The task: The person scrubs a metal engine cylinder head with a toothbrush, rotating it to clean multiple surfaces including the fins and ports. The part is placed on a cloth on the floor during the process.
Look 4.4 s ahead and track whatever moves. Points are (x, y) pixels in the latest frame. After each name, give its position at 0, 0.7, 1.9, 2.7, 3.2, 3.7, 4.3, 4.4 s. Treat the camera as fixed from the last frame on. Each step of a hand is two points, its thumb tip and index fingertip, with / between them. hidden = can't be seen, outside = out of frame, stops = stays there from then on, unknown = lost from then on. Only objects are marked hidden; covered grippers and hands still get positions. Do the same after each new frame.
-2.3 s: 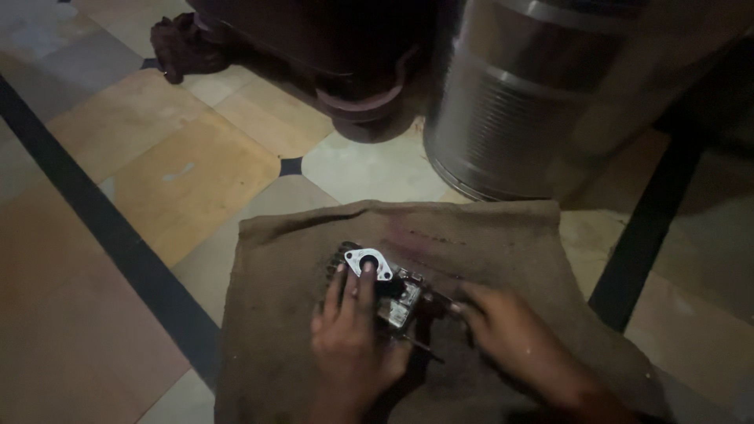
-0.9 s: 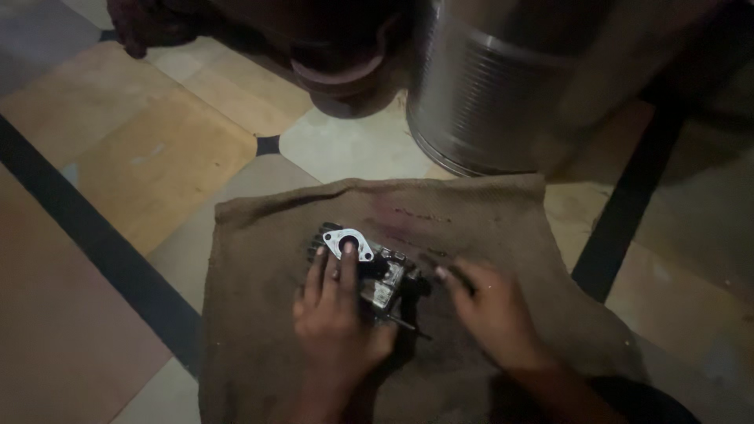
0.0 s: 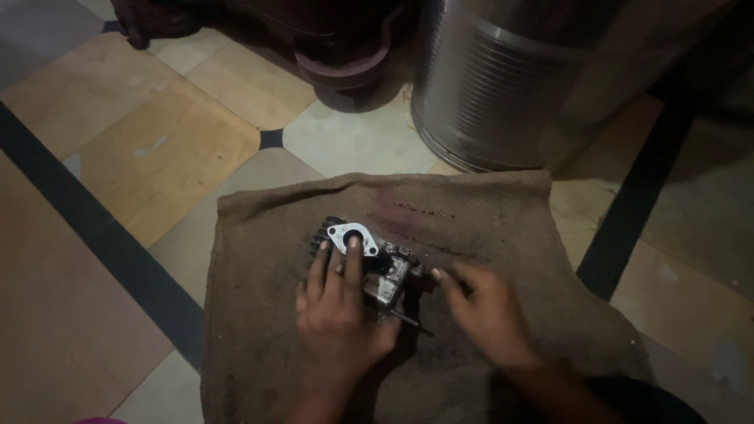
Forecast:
orange-handled toothbrush: (459, 284) (452, 288) (437, 277) (426, 270) (422, 282) (442, 272) stops
right hand: (443, 283)/(444, 283) (427, 284)/(425, 282) (432, 279)/(443, 262) (427, 280)/(424, 280) (421, 282)/(419, 280) (432, 268)/(435, 265) (431, 276)/(436, 265) (431, 273)/(437, 259)

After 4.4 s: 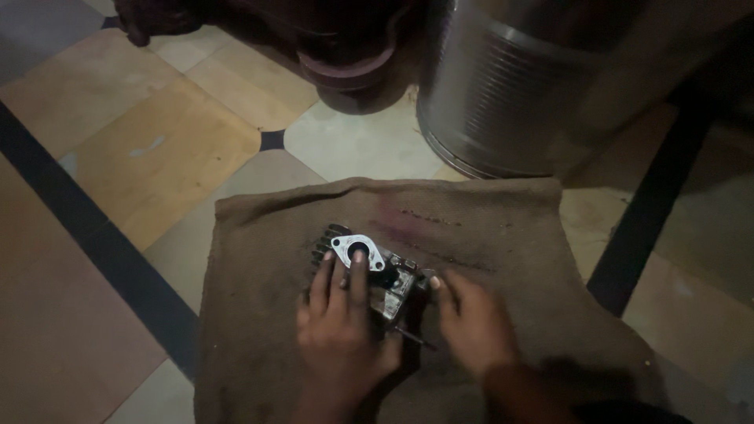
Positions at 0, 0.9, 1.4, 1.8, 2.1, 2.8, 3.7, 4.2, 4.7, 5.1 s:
finned metal engine cylinder head: (365, 279) (363, 282) (361, 281) (361, 281) (364, 283) (363, 279) (364, 286) (365, 279) (364, 281) (375, 291)
orange-handled toothbrush: (448, 286) (434, 281) (419, 290) (434, 282) (443, 284) (436, 281) (415, 303) (476, 268) (467, 277) (488, 275)
left hand: (396, 319)/(354, 252) (390, 322)/(352, 252) (392, 313)/(350, 250) (391, 315)/(349, 252) (388, 321)/(352, 254) (383, 321)/(351, 255) (386, 317)/(356, 255) (390, 321)/(352, 253) (391, 314)/(349, 254) (397, 353)/(329, 255)
right hand: (437, 286)/(444, 270) (433, 293)/(434, 286) (418, 303)/(418, 295) (439, 303)/(438, 297) (439, 294)/(439, 280) (433, 288)/(422, 302) (405, 299)/(406, 317) (468, 273)/(463, 281) (459, 281)/(456, 301) (472, 274)/(471, 267)

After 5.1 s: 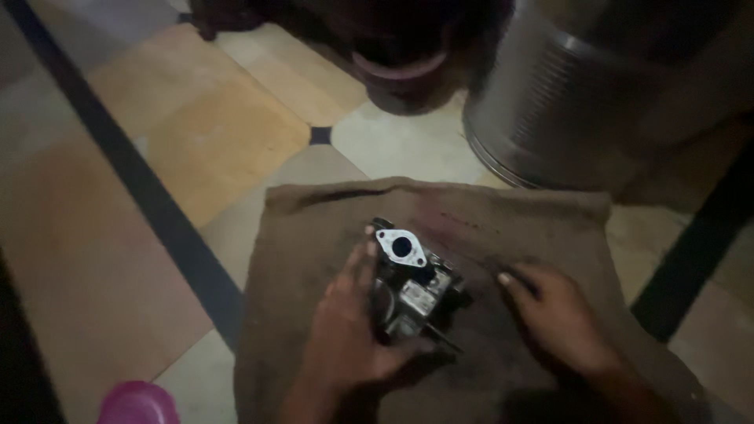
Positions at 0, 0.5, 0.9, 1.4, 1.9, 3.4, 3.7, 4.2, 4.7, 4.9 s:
finned metal engine cylinder head: (408, 281) (393, 277) (397, 276) (395, 277) (393, 276) stops
orange-handled toothbrush: (518, 279) (493, 302) (481, 322) (479, 330) (481, 320) (474, 326) (479, 317) (480, 294) (477, 292) (480, 283)
left hand: (425, 343)/(366, 243) (345, 265)/(344, 235) (354, 265)/(353, 236) (354, 268)/(353, 237) (351, 267)/(348, 239) (351, 269)/(343, 236) (350, 269)/(346, 238) (352, 269)/(345, 236) (352, 270)/(344, 238) (350, 269)/(350, 242)
right hand: (502, 276)/(501, 269) (469, 314)/(471, 300) (452, 331)/(458, 322) (446, 330)/(455, 319) (448, 331)/(457, 324) (443, 331)/(457, 318) (448, 320)/(461, 315) (450, 300)/(464, 293) stops

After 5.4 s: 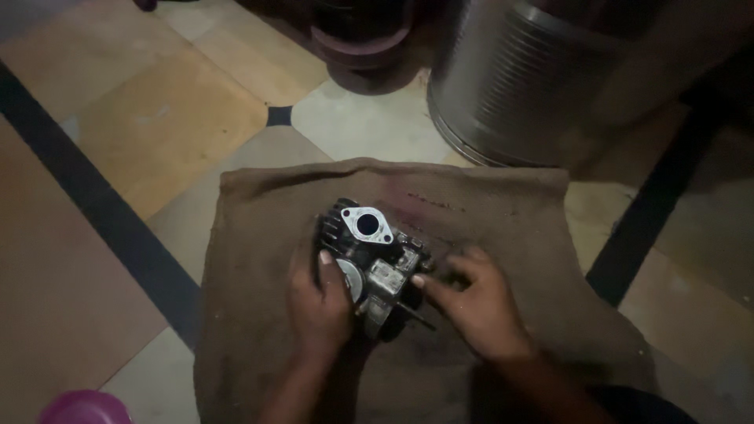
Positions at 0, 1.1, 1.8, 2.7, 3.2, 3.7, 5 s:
finned metal engine cylinder head: (369, 261) (373, 257) (378, 282) (395, 272) (398, 278) (401, 280) (389, 261)
orange-handled toothbrush: (454, 279) (469, 256) hidden hidden hidden hidden (462, 282)
left hand: (326, 255)/(319, 222) (328, 245)/(320, 220) (325, 231)/(345, 238) (347, 244)/(338, 249) (346, 262)/(330, 262) (346, 270)/(344, 270) (314, 317)/(335, 309)
right hand: (419, 287)/(436, 282) (440, 267)/(451, 268) (444, 261)/(438, 279) (456, 265)/(443, 241) (513, 221)/(484, 242) (487, 225)/(478, 255) (443, 298)/(435, 272)

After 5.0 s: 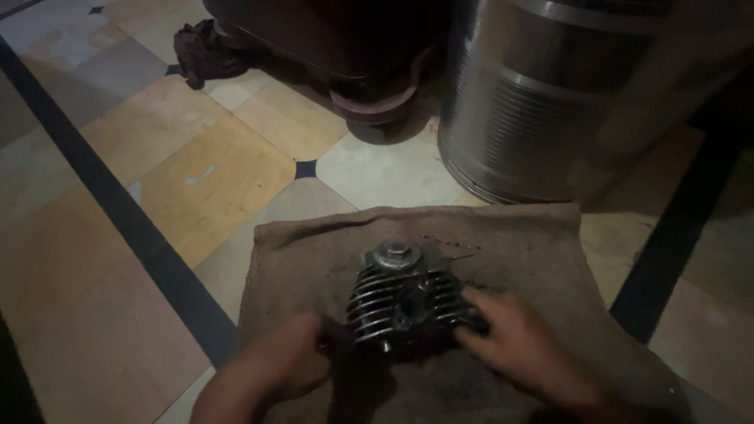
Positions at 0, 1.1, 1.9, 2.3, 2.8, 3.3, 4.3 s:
finned metal engine cylinder head: (403, 302) (402, 311) (454, 315) (472, 309) (483, 314) (480, 305) (428, 288)
orange-handled toothbrush: (476, 319) (506, 301) (532, 305) (599, 328) (599, 343) (599, 342) (556, 313)
left hand: (333, 359)/(353, 351) (399, 377)/(358, 261) (458, 392)/(427, 274) (479, 370)/(437, 262) (508, 379)/(455, 278) (494, 363)/(448, 268) (451, 343)/(391, 261)
right hand: (459, 336)/(449, 310) (503, 311)/(494, 286) (529, 332)/(514, 284) (534, 323)/(530, 295) (533, 337)/(534, 327) (530, 323)/(532, 304) (506, 315)/(508, 305)

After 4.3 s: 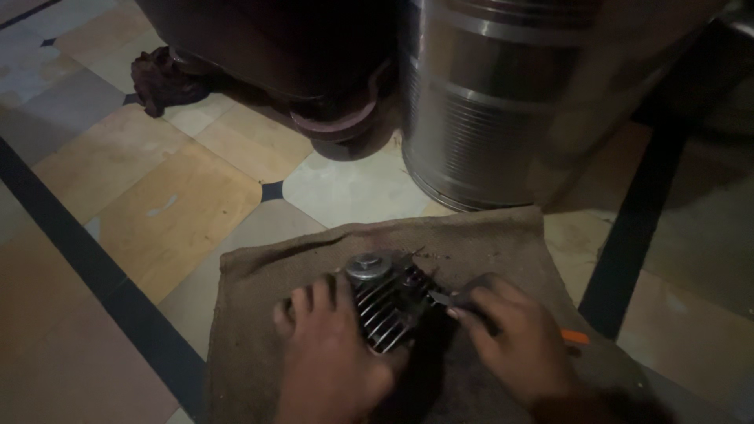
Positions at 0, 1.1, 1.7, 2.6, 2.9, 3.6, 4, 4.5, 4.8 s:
finned metal engine cylinder head: (379, 303) (457, 312) (474, 326) (473, 338) (471, 331) (468, 326) (468, 321) (462, 325) (460, 323)
orange-handled toothbrush: (507, 317) (565, 334) (602, 339) (562, 304) (577, 304) (551, 276) (584, 275) (560, 277) (569, 275)
left hand: (403, 357)/(342, 278) (468, 361)/(430, 280) (499, 375)/(438, 277) (495, 370)/(439, 301) (493, 362)/(437, 296) (491, 363)/(438, 295) (489, 363)/(435, 295) (485, 361)/(433, 295) (482, 362)/(431, 294)
right hand: (459, 323)/(462, 312) (505, 312)/(508, 297) (555, 313)/(564, 297) (537, 306)/(525, 279) (536, 310)/(531, 289) (519, 318)/(500, 307) (529, 277)/(534, 265) (513, 316)/(503, 304) (532, 314)/(508, 296)

